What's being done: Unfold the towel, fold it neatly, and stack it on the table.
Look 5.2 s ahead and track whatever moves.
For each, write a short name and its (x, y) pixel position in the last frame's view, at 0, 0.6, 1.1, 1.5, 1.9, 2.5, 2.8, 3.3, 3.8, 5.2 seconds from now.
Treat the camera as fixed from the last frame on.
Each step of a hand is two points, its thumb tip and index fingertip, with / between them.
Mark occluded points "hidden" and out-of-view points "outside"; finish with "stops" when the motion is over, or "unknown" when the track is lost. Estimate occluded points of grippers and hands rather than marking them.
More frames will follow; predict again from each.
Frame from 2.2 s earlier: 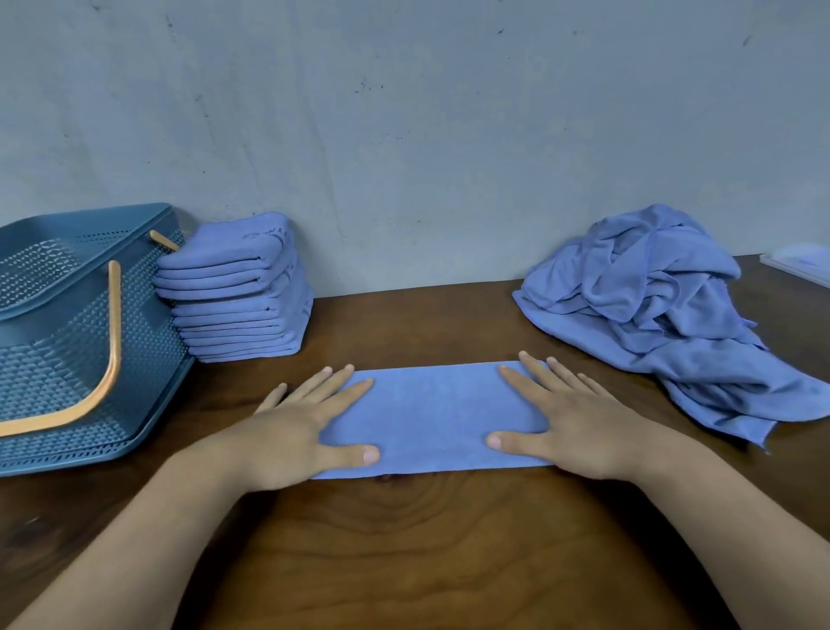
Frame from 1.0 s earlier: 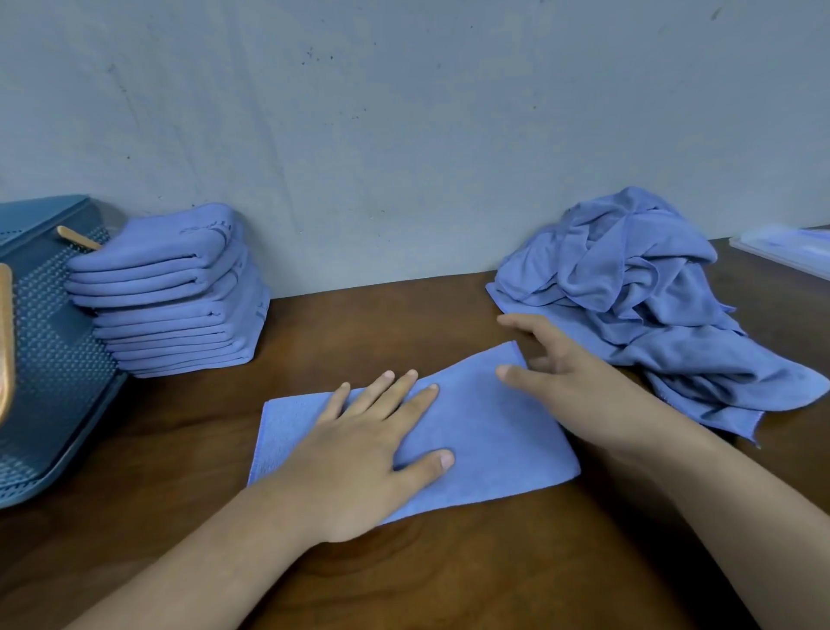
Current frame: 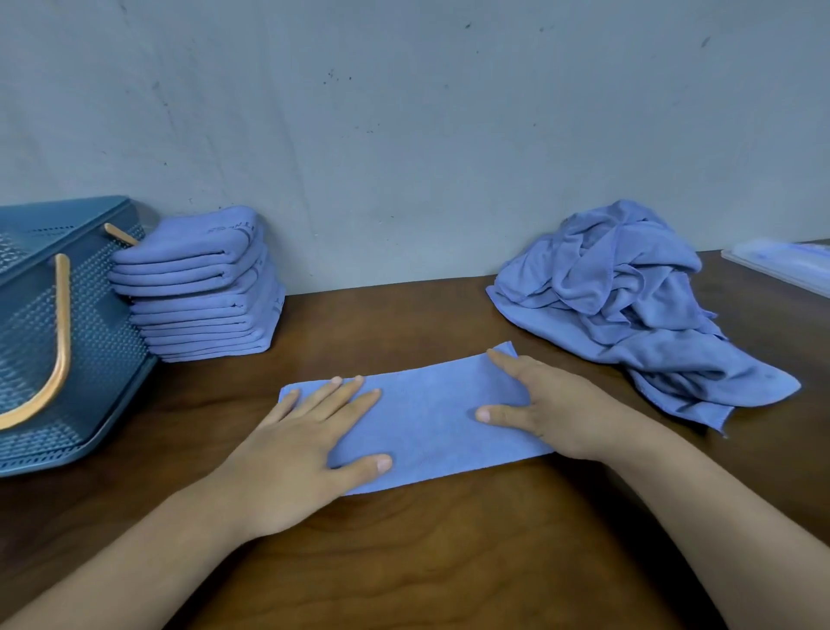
blue towel: (418, 423) (415, 424) (376, 422) (366, 431) (356, 437) (346, 434) (348, 433) (358, 431) (354, 426) (288, 410)
left hand: (385, 453)/(383, 383) (316, 448)/(325, 403) (260, 406)/(269, 367) (249, 425)/(266, 370) (261, 394)/(263, 356) (277, 436)/(291, 386) (305, 433)/(322, 386) (283, 415)/(264, 369) (288, 412)/(265, 370) (144, 355)/(197, 367)
right hand: (477, 412)/(489, 347) (491, 390)/(481, 347) (364, 365)/(348, 330) (328, 419)/(315, 360) (292, 392)/(295, 342) (320, 465)/(322, 390) (310, 470)/(311, 390) (381, 376)/(393, 376) (355, 384)/(369, 367) (289, 372)/(280, 355)

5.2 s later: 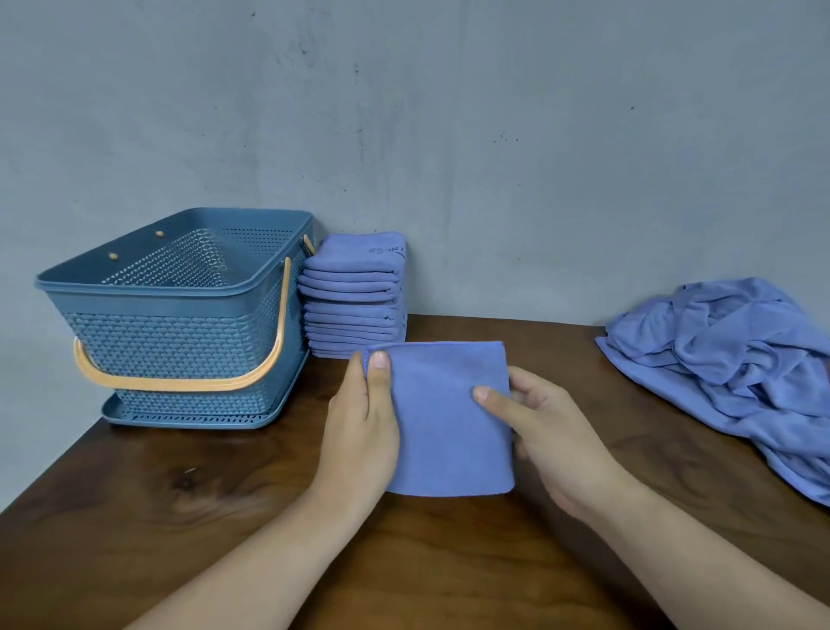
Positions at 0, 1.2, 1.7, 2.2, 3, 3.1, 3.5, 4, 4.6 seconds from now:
blue towel: (444, 418) (360, 235) (352, 236) stops
blue Yoga Fitness towel: hidden hidden hidden hidden hidden hidden (770, 323) (732, 287) (605, 441)
left hand: (375, 352)/(400, 369) (332, 340)/(350, 336) (347, 345)/(361, 341) (384, 360)/(395, 355) (660, 362)/(654, 352) (682, 348)/(671, 332) (751, 316)/(728, 303) (630, 239)/(618, 256) (589, 433)/(563, 460)
right hand: (481, 387)/(466, 371) (390, 240)/(382, 237) (357, 222)/(356, 203) (423, 277)/(418, 260) (738, 388)/(746, 368) (747, 388)/(754, 371) (752, 380)/(762, 358) (740, 380)/(750, 359) (610, 418)/(593, 401)

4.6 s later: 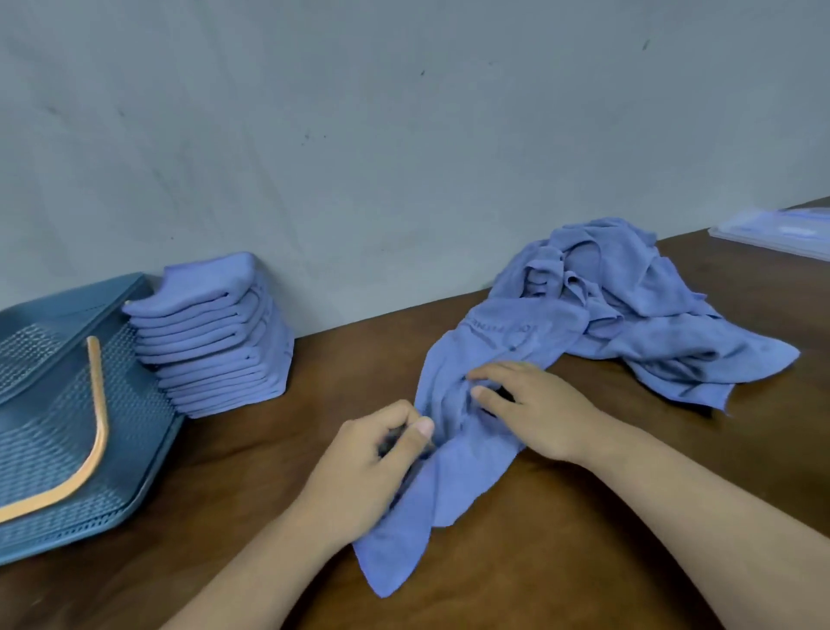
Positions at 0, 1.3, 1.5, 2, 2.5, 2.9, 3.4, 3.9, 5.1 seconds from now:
blue Yoga Fitness towel: (467, 416) (423, 469) (436, 473) (450, 490) (436, 481) (443, 491) stops
left hand: (428, 420)/(419, 453) (379, 377)/(359, 388) (381, 391)/(349, 403) (331, 352)/(319, 348) (338, 373)/(336, 352) (378, 422)/(366, 387) (351, 411)/(336, 381) (344, 410)/(352, 398) (360, 477)/(362, 439)
right hand: (475, 388)/(466, 374) (469, 324)/(468, 340) (477, 317)/(476, 336) (481, 332)/(480, 307) (481, 346)/(482, 306) (480, 368)/(490, 377) (471, 361)/(462, 348) (474, 365)/(468, 352) (450, 378)/(449, 348)

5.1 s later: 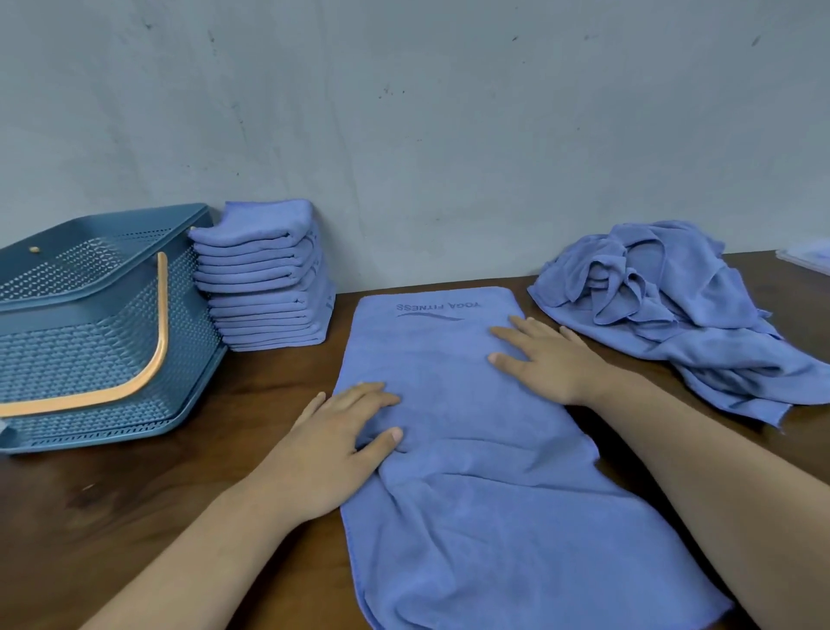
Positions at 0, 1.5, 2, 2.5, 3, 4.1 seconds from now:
blue Yoga Fitness towel: (469, 455) (446, 385) (437, 381) (441, 388) (447, 406) (457, 438)
left hand: (398, 428)/(401, 394) (378, 384)/(390, 389) (407, 412)/(412, 424) (364, 400)/(360, 370) (343, 362)/(355, 371) (444, 454)/(434, 386)
right hand: (491, 354)/(491, 325) (501, 381)/(494, 376) (467, 464)/(465, 462) (512, 379)/(504, 343) (544, 380)/(517, 371) (474, 431)/(460, 375)

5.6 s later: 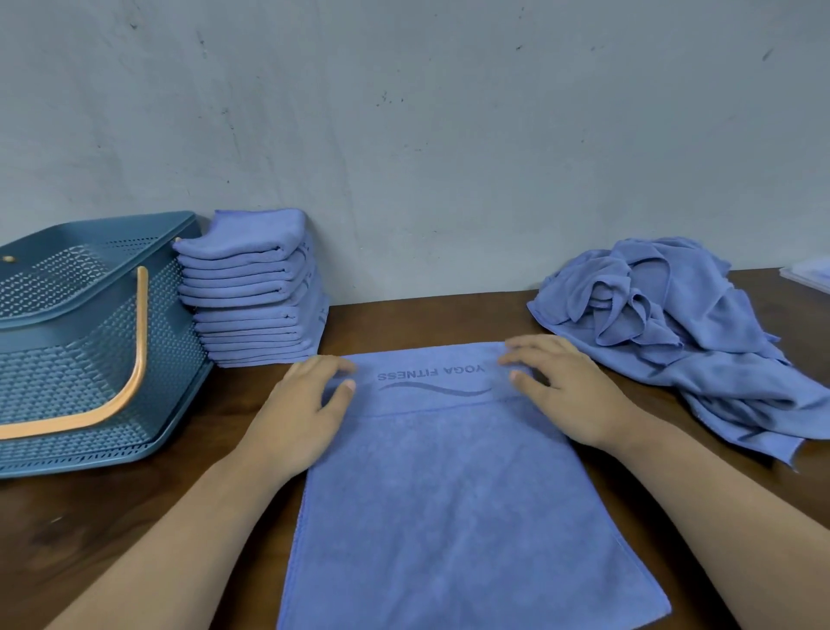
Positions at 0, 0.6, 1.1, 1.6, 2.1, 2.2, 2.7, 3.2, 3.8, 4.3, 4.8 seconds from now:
blue Yoga Fitness towel: (447, 481) (450, 472) (441, 467) (442, 470) (448, 460) (446, 462) (445, 463) (443, 461) (440, 460) (434, 467) (438, 460)
left hand: (350, 383)/(358, 372) (333, 384)/(327, 394) (337, 422)/(355, 403) (336, 380)/(351, 376) (337, 388)/(350, 366) (337, 390)/(349, 366) (336, 381)/(340, 353) (402, 413)/(389, 366) (396, 408)/(392, 373) (396, 520)/(371, 434) (408, 412)/(379, 373)
right hand: (515, 376)/(499, 363) (533, 362)/(549, 375) (522, 405)/(501, 387) (515, 388)/(505, 362) (530, 372)/(516, 340) (532, 381)/(515, 351) (527, 374)/(514, 339) (482, 416)/(473, 366) (480, 411)/(469, 370) (506, 513)/(509, 420) (459, 398)/(470, 353)

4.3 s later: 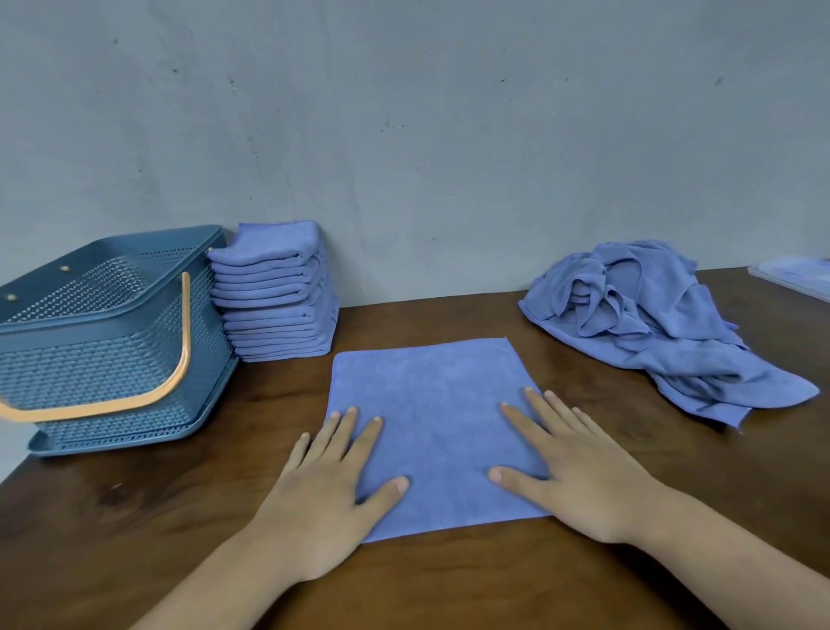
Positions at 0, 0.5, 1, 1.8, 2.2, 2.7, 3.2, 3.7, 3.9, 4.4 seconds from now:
blue Yoga Fitness towel: (436, 435) (439, 435) (438, 434) (435, 428) (436, 424) (435, 423) (441, 438) (440, 415) (434, 376) (432, 393)
left hand: (404, 477)/(382, 410) (413, 393)/(386, 363) (404, 386)/(376, 353) (468, 535)/(447, 526) (455, 506)/(439, 514) (453, 508)/(448, 501) (338, 522)/(355, 510) (336, 426)/(340, 438) (343, 342)/(353, 349) (352, 377)/(364, 363)
right hand: (495, 468)/(499, 397) (456, 381)/(466, 344) (453, 382)/(463, 347) (461, 482)/(444, 428) (478, 531)/(449, 492) (530, 498)/(500, 485) (569, 474)/(549, 472) (556, 394)/(559, 413) (529, 325)/(515, 335) (513, 368)/(496, 349)

